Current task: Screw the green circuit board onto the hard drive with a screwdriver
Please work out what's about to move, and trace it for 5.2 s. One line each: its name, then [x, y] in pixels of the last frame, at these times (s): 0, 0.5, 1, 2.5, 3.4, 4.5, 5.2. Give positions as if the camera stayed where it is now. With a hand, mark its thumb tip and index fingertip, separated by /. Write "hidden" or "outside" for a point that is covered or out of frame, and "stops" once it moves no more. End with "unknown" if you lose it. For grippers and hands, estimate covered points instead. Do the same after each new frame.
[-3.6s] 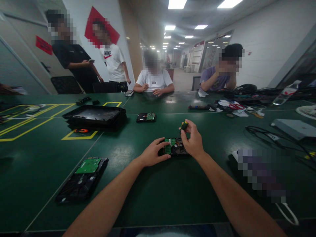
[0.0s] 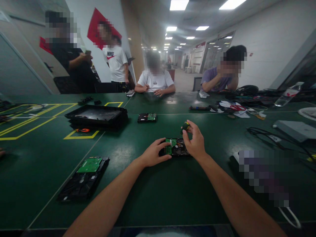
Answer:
left hand: [170, 158]/[171, 143] [170, 158]/[171, 143] [170, 158]/[171, 143] [161, 142]/[162, 145] [162, 144]/[164, 146] [165, 147]/[167, 144] [166, 149]/[167, 143]

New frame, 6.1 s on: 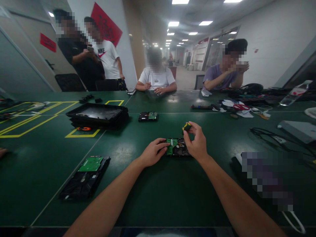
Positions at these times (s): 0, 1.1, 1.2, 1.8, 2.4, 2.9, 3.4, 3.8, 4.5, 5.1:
yellow and black screwdriver: [186, 128] [185, 127] [186, 127] [185, 128] [185, 129] [179, 126] [181, 128] [181, 127] [181, 129] [183, 130]
left hand: [167, 149]/[171, 143] [170, 156]/[171, 142] stops
right hand: [185, 132]/[189, 121] [185, 132]/[188, 121] [186, 131]/[189, 120] [186, 131]/[188, 121] [186, 131]/[187, 121] [181, 121]/[177, 120] [182, 122]/[184, 123] [184, 122]/[179, 122] [182, 122]/[179, 123] [182, 124]/[181, 123]

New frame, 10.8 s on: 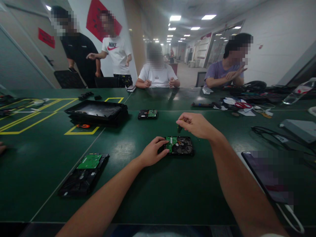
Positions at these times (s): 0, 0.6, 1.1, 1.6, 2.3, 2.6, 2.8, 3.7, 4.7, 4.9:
yellow and black screwdriver: [180, 128] [181, 128] [180, 125] [184, 125] [189, 129] [187, 128] stops
right hand: [178, 122]/[179, 124] [178, 121]/[178, 124] [180, 119]/[176, 120] [183, 126]/[184, 118] [185, 131]/[193, 120] [184, 132]/[191, 120] [185, 132]/[192, 120] [184, 133]/[190, 120] stops

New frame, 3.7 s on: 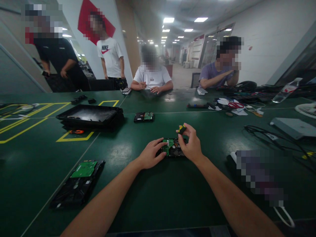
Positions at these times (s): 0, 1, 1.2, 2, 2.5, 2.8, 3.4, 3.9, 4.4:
left hand: [165, 154]/[168, 143] [165, 154]/[168, 143] [165, 154]/[168, 143] [167, 156]/[169, 145] [168, 161]/[169, 144] stops

